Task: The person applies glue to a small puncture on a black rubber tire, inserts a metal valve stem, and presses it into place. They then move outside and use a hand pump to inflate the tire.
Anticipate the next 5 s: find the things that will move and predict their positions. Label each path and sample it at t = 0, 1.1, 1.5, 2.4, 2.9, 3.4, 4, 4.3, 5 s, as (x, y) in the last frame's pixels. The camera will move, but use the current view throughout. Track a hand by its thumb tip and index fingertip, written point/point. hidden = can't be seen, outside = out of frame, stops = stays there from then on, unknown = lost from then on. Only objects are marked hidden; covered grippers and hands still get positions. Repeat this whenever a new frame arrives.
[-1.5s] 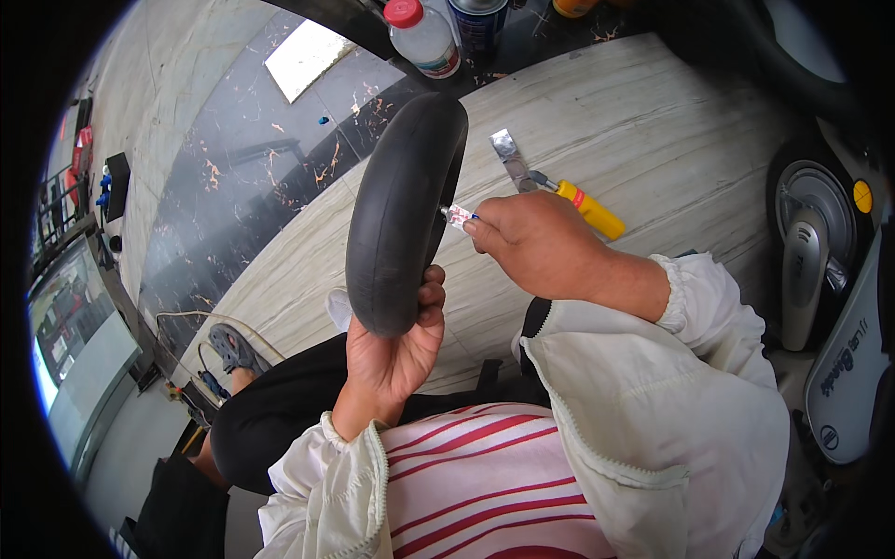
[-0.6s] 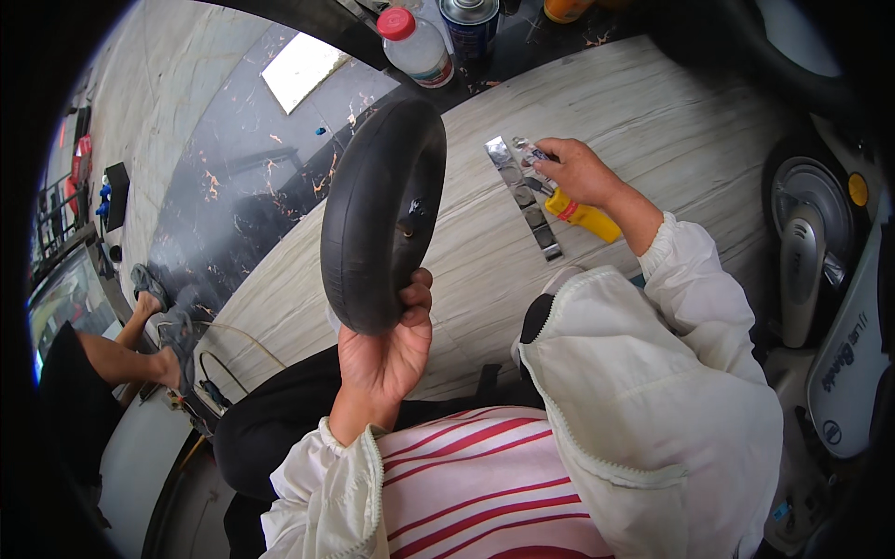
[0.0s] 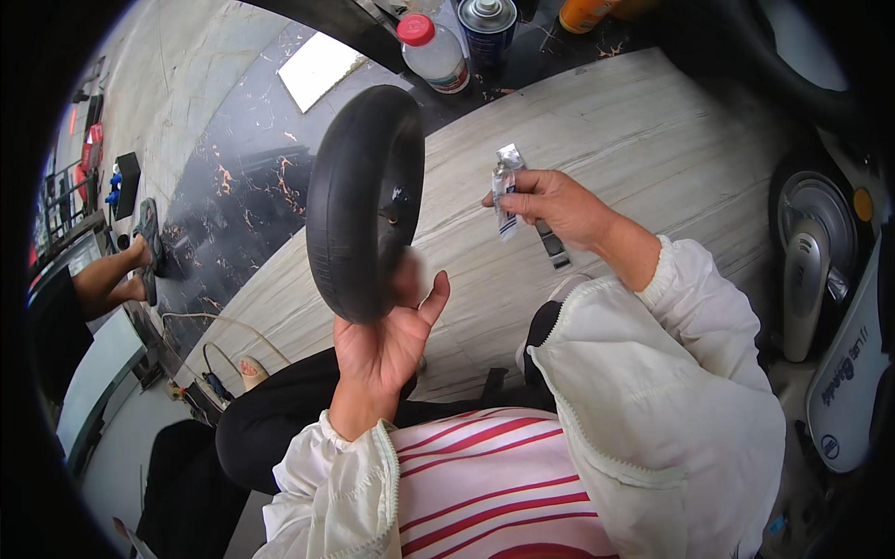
black rubber inner tube: (364, 204) (82, 352) (109, 318) (128, 238) (204, 222) (327, 241) (378, 226) (354, 231) (349, 225)
small glue tube: (503, 198) (160, 332) (167, 322) (230, 275) (308, 279) (509, 141) (561, 135) stops
small blue glue cap: (334, 131) (334, 131) (323, 138) (183, 260) (355, 229) (529, 157) (590, 140) stops
round tire patch on clear film: hidden (114, 403) hidden hidden (149, 334) (219, 283) (311, 232) (300, 234) (285, 154)
left hand: (352, 271)/(377, 252) (130, 403)/(123, 376) (128, 379)/(126, 365) (140, 353)/(133, 314) (172, 350)/(182, 311) (216, 333)/(232, 312) (292, 254)/(309, 252) (284, 256)/(301, 254) (272, 266)/(264, 223)
right hand: (502, 197)/(487, 197) (361, 145)/(345, 137) (358, 132)/(358, 133) (232, 249)/(178, 221) (339, 225)/(425, 231) (542, 113)/(554, 138) (382, 264)/(377, 215) (340, 261)/(335, 210) (330, 153)/(328, 145)

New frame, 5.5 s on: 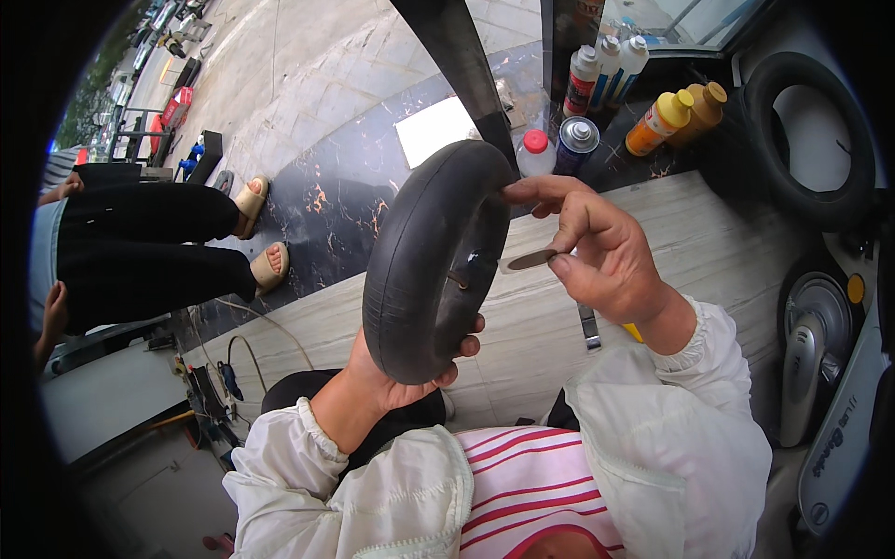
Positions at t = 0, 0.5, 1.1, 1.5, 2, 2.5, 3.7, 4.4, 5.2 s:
black rubber inner tube: (436, 261) (436, 267) (428, 273) (430, 274) (452, 287) (480, 304) (439, 283) (452, 288) (456, 294)
round tire patch on clear film: (531, 260) (490, 285) (494, 279) (484, 297) (476, 314) hidden (466, 317) (476, 309) hidden
left hand: (422, 298)/(471, 285) (428, 268)/(465, 306) (426, 291)/(457, 297) (432, 279)/(472, 296) (452, 306)/(468, 312) (451, 314)/(476, 317) (438, 297)/(467, 307) (465, 325)/(475, 312) (460, 326)/(467, 301)
right hand: (554, 264)/(568, 255) (521, 289)/(529, 282) (526, 284)/(530, 281) (518, 319)/(523, 319) (499, 327)/(502, 323) (495, 318)/(488, 317) (496, 328)/(513, 326) (510, 324)/(524, 329) (501, 329)/(477, 311)

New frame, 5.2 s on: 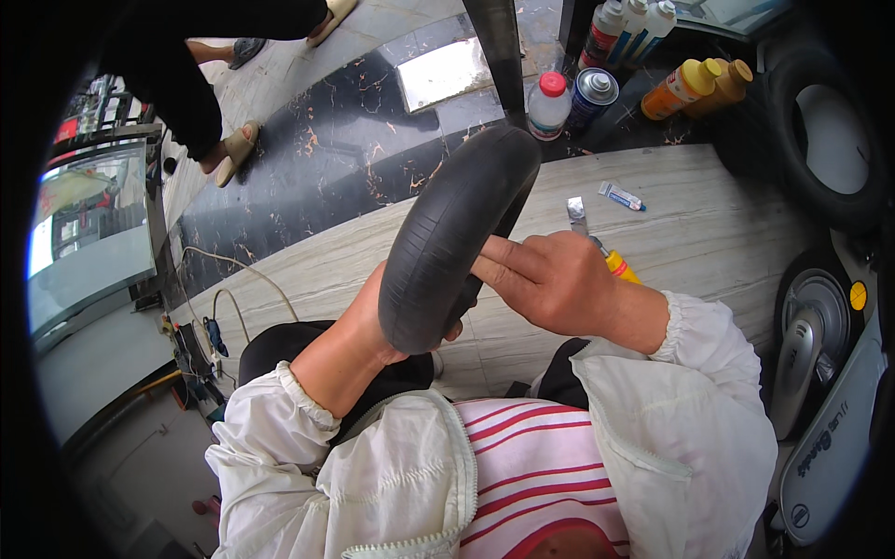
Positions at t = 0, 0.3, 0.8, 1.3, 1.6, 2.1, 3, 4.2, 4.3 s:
black rubber inner tube: (456, 239) (449, 231) (534, 285) (530, 276) (522, 269) (534, 278) (526, 273) (404, 201) (401, 200)
round tire patch on clear film: hidden hidden (485, 235) (470, 231) (481, 233) (468, 232) (475, 227) (454, 210) (453, 210)
left hand: (460, 275)/(467, 248) (460, 272)/(464, 247) (458, 271)/(468, 205) (460, 255)/(467, 199) (451, 251)/(463, 201) (459, 260)/(461, 198) (451, 257)/(463, 198) (428, 228)/(463, 211) (423, 223)/(463, 212)
right hand: (505, 281)/(480, 258) (497, 283)/(471, 251) (475, 242)/(477, 227) (460, 225)/(463, 224) (472, 231)/(470, 213) (459, 219)/(465, 210) (458, 221)/(464, 219) (491, 223)/(495, 191) (499, 228)/(500, 190)

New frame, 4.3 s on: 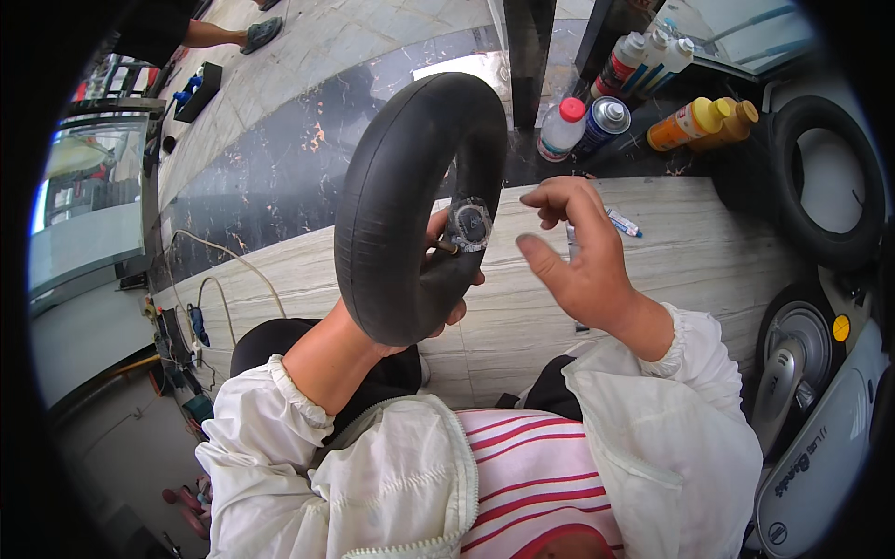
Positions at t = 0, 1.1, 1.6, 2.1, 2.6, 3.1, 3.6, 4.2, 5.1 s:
black rubber inner tube: (420, 208) (449, 230) (445, 242) (437, 220) (442, 212) (451, 221) (454, 224) (457, 228) (463, 233)
round tire patch on clear film: (470, 224) (564, 227) (577, 244) (567, 242) (566, 234) (563, 234) (559, 234) (551, 240) (545, 247)
left hand: (441, 233)/(477, 226) (447, 233)/(473, 249) (452, 237)/(480, 232) (438, 215)/(481, 237) (434, 227)/(462, 252) (445, 229)/(473, 251) (443, 230)/(471, 253) (442, 230)/(471, 256) (449, 233)/(474, 258)
right hand: (514, 246)/(518, 209) (587, 229)/(578, 228) (602, 243)/(593, 239) (594, 245)/(586, 246) (592, 236)/(587, 239) (589, 235)/(583, 239) (583, 234)/(577, 238) (573, 240)/(571, 244) (565, 248)/(562, 251)

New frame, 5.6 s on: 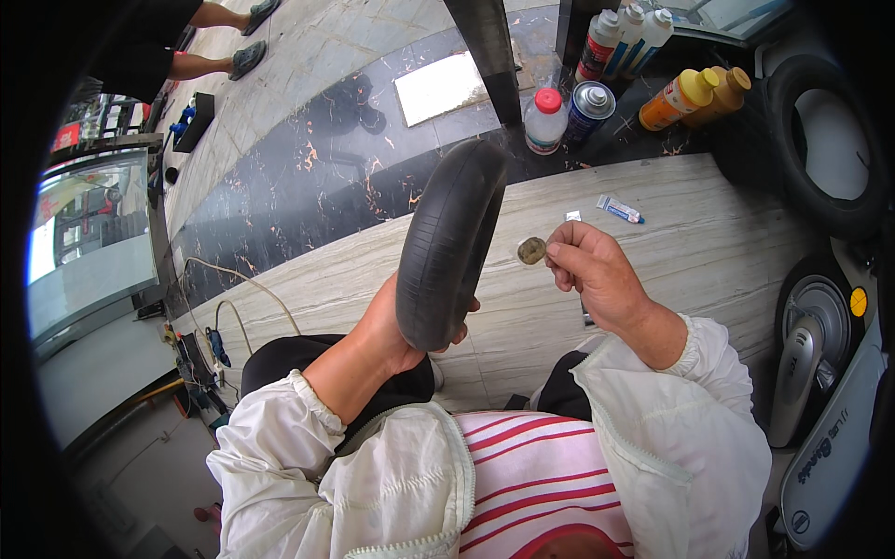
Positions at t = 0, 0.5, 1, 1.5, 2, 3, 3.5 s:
left hand: (432, 244)/(465, 265) (435, 242)/(465, 265) (436, 246)/(465, 266) (440, 253)/(466, 266) (441, 261)/(467, 268) stops

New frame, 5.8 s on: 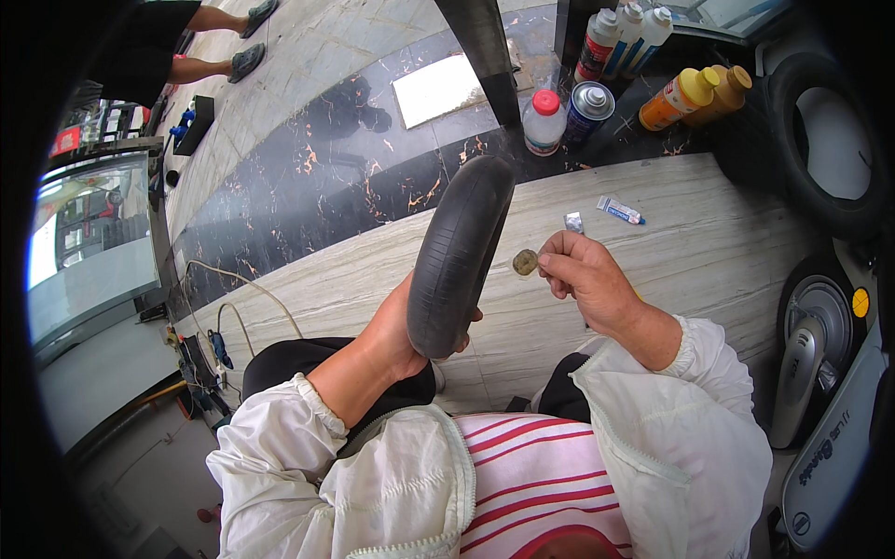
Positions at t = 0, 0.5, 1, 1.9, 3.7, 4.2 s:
black rubber inner tube: (460, 256) (460, 257) (460, 258) (460, 260) (432, 258) (436, 257)

